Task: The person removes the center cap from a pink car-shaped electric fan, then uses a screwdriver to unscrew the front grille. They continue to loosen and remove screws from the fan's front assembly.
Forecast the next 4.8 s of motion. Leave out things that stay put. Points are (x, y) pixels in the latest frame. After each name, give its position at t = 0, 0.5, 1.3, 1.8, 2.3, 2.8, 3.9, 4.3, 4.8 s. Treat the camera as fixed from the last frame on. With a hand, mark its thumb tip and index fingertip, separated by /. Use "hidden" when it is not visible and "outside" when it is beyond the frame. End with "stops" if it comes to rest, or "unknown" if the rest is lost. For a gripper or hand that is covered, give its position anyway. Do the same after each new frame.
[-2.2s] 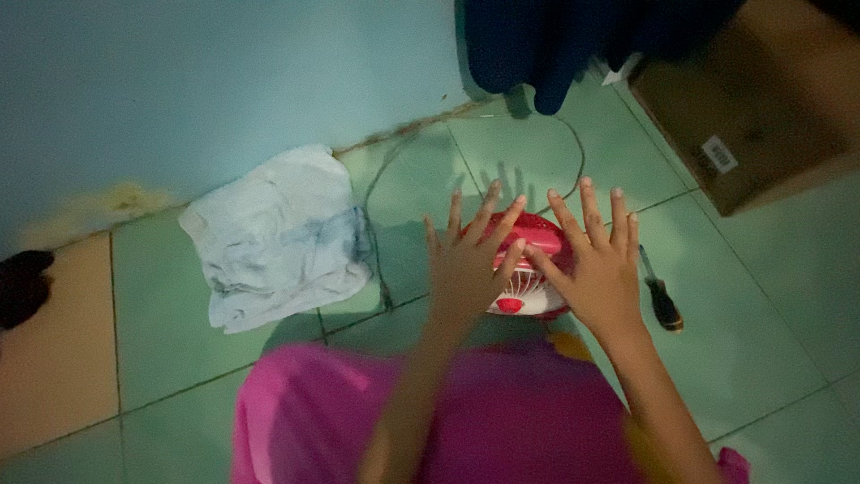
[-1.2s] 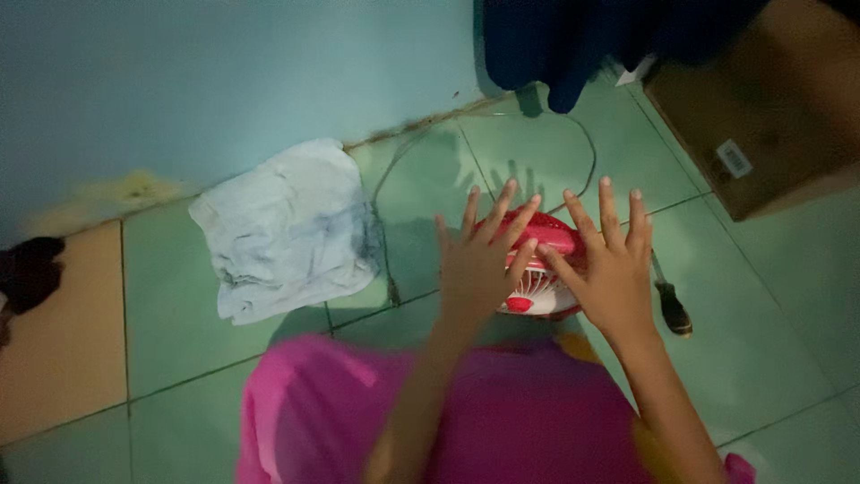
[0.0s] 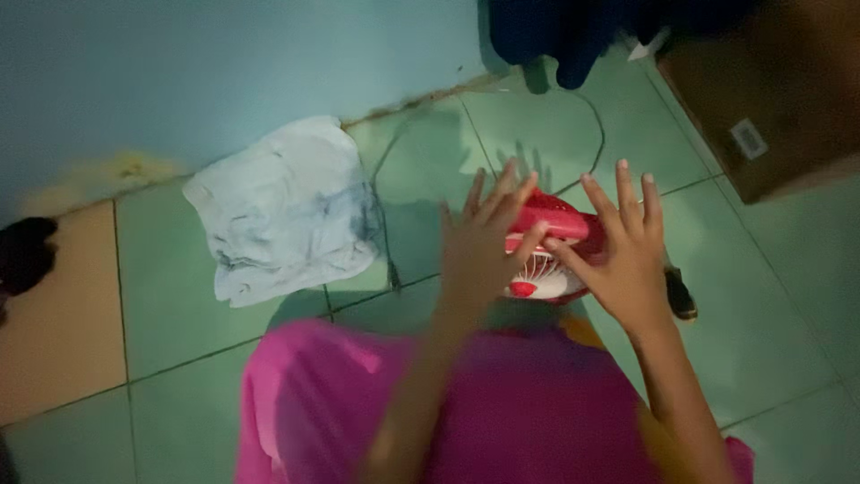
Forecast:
round red center cap: (523, 288) (521, 286) (534, 257) (532, 252) (535, 253) (541, 243) (530, 250) stops
left hand: (542, 229)/(530, 177) (464, 254)/(440, 216) (476, 224)/(444, 225) (475, 224)/(457, 230) (477, 224)/(461, 220) (480, 239)/(457, 238) (483, 219)/(464, 212) (479, 221)/(465, 218) (474, 256)/(455, 257)
right hand: (549, 253)/(587, 184) (586, 271)/(621, 229) (588, 218)/(601, 237) (589, 215)/(610, 229) (546, 253)/(574, 248) (532, 238)/(556, 241) (521, 251)/(551, 249) (520, 260)/(543, 249) (518, 243)/(552, 228)

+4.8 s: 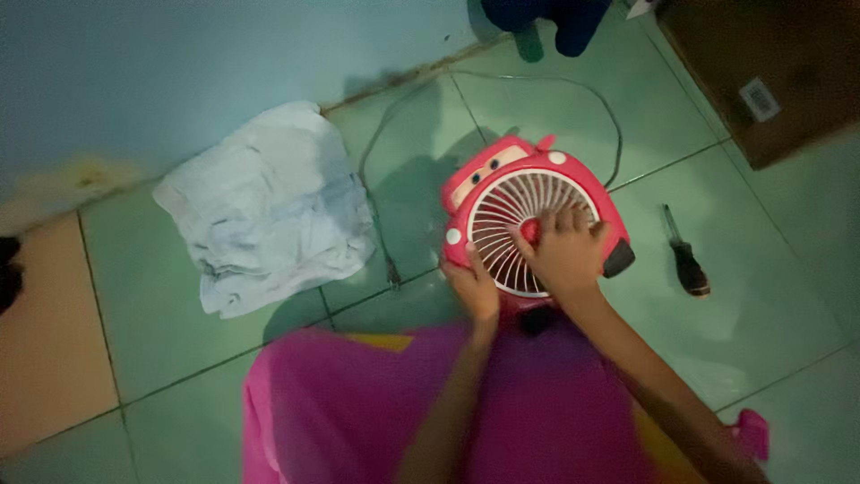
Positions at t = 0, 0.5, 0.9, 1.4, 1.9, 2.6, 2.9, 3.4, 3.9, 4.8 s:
left hand: (468, 244)/(449, 247) (458, 235)/(443, 236) (461, 211)/(433, 207) (469, 203)/(449, 196) (467, 204)/(453, 182) (518, 261)/(508, 217) (513, 265)/(510, 212) (521, 262)/(501, 211) (525, 275)/(501, 212) (535, 273)/(499, 208)
right hand: (513, 229)/(549, 210) (504, 223)/(538, 216) (505, 217)/(537, 214) (512, 243)/(532, 219) (521, 251)/(527, 223) (526, 259)/(512, 223) (520, 256)/(534, 221) (529, 259)/(546, 228) (520, 254)/(528, 218) (524, 255)/(549, 219)

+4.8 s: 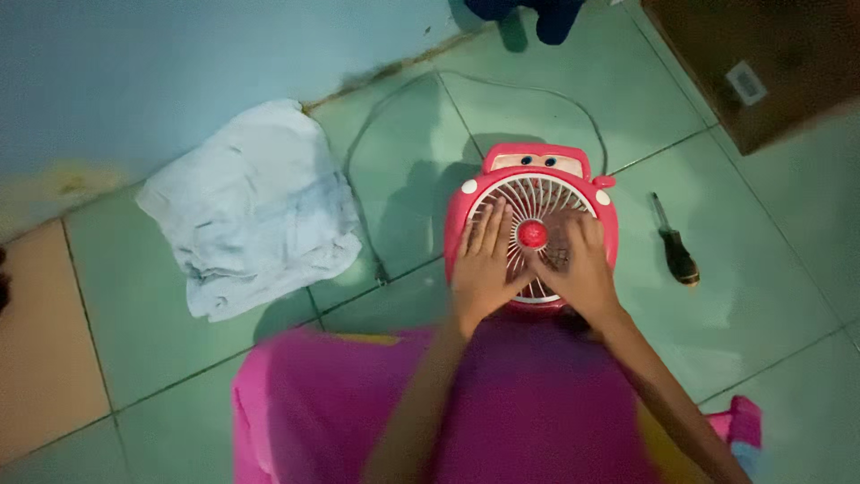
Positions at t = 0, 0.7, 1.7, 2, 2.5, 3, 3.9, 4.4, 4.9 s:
round red center cap: (532, 234) (531, 235) (530, 232) (532, 231) (562, 222) (598, 234) (634, 250) (638, 257) (629, 252)
right hand: (530, 252)/(555, 216) (528, 262)/(527, 227) (526, 254)/(546, 223) (535, 256)/(528, 224) (570, 212)/(571, 214) (605, 233)/(605, 239) (647, 251)/(642, 250) (648, 262)/(664, 252) (608, 203)/(622, 195)

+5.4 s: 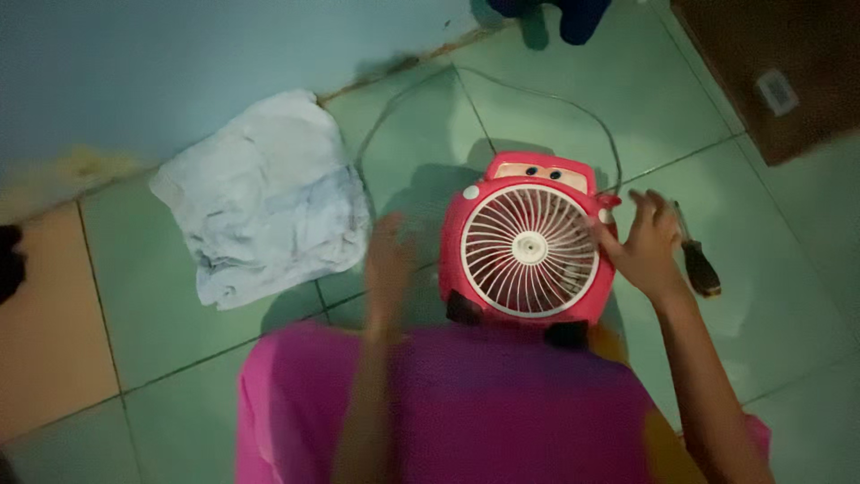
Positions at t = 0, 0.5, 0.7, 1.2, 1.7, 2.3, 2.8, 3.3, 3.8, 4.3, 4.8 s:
gray fan power cord: (457, 66) (447, 63) (442, 72) (428, 75) (432, 87) (442, 77) (445, 74) (482, 70) (477, 86) (471, 93) (486, 103)
left hand: (415, 236)/(394, 218) (387, 253)/(375, 251) (377, 257)/(368, 252) (340, 253)/(335, 246) (309, 233)/(308, 230) (338, 222)/(336, 223) (331, 219)/(332, 215) (360, 219)/(361, 216) (354, 228)/(354, 227) (326, 224)/(327, 223) (345, 222)/(343, 222)
right hand: (587, 226)/(634, 189) (435, 208)/(422, 174) (413, 228)/(382, 199) (363, 241)/(351, 226) (357, 220)/(345, 210) (375, 168)/(380, 160) (406, 148)/(407, 138) (447, 124)/(452, 119) (439, 120)/(448, 117) (454, 118)/(453, 107) (495, 100)/(498, 91)

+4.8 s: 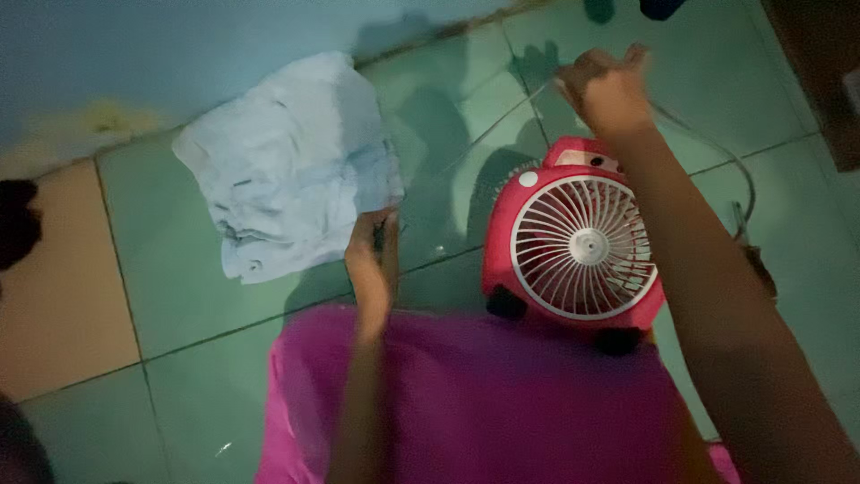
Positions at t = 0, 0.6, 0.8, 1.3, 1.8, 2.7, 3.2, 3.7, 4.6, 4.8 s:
gray fan power cord: (548, 85) (557, 92) (564, 96) (557, 100) (572, 64) (580, 73) (573, 85) (579, 69) (569, 72) (570, 68)
left hand: (394, 213)/(390, 211) (357, 211)/(358, 213) (348, 205)/(348, 213) (405, 238)/(380, 216) (558, 71)/(557, 60) (506, 74)/(507, 62) (553, 78)/(570, 54) (526, 62)/(534, 55) (515, 68)/(512, 62) (510, 61)/(502, 58)
right hand: (561, 83)/(565, 72) (597, 82)/(608, 76) (611, 92)/(625, 87) (574, 110)/(587, 104) (582, 79)/(598, 78) (610, 100)/(607, 84) (607, 121)/(589, 96) (610, 115)/(619, 64) (622, 96)/(628, 93) (623, 101)/(621, 83)

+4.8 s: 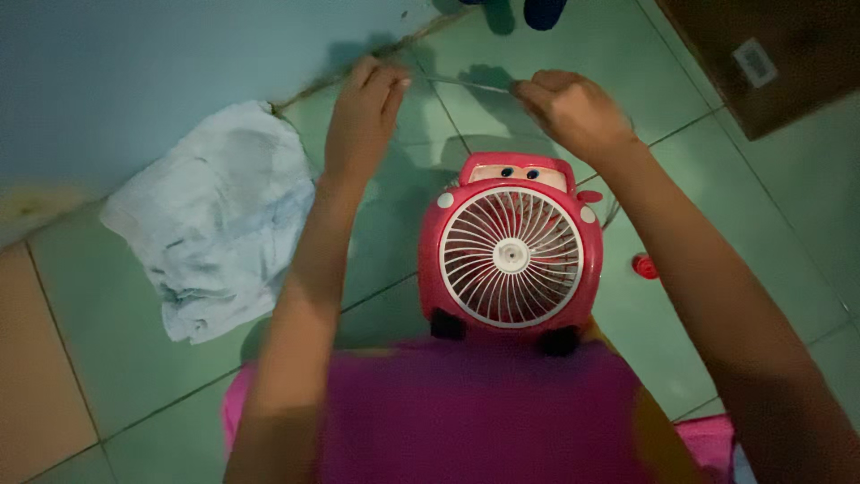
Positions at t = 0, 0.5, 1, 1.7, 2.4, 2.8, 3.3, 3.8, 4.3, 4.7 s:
gray fan power cord: (466, 83) (467, 74) (477, 70) (493, 61) (521, 75) (523, 72) (516, 67) (513, 68) (504, 52) (466, 87)
left hand: (407, 85)/(401, 82) (401, 93)/(402, 81) (402, 85)/(395, 76) (416, 77)/(408, 72) (424, 72)/(417, 73) (433, 72)/(427, 75) (406, 54)/(405, 59) (397, 52)/(396, 59) (436, 119)/(406, 77) (627, 153)/(608, 150)
right hand: (523, 107)/(518, 91) (544, 91)/(524, 65) (557, 98)/(554, 74) (593, 100)/(600, 84) (635, 140)/(641, 126) (641, 147)/(642, 138) (622, 145)/(613, 142) (636, 148)/(624, 171) (653, 149)/(633, 149) (638, 153)/(634, 147)

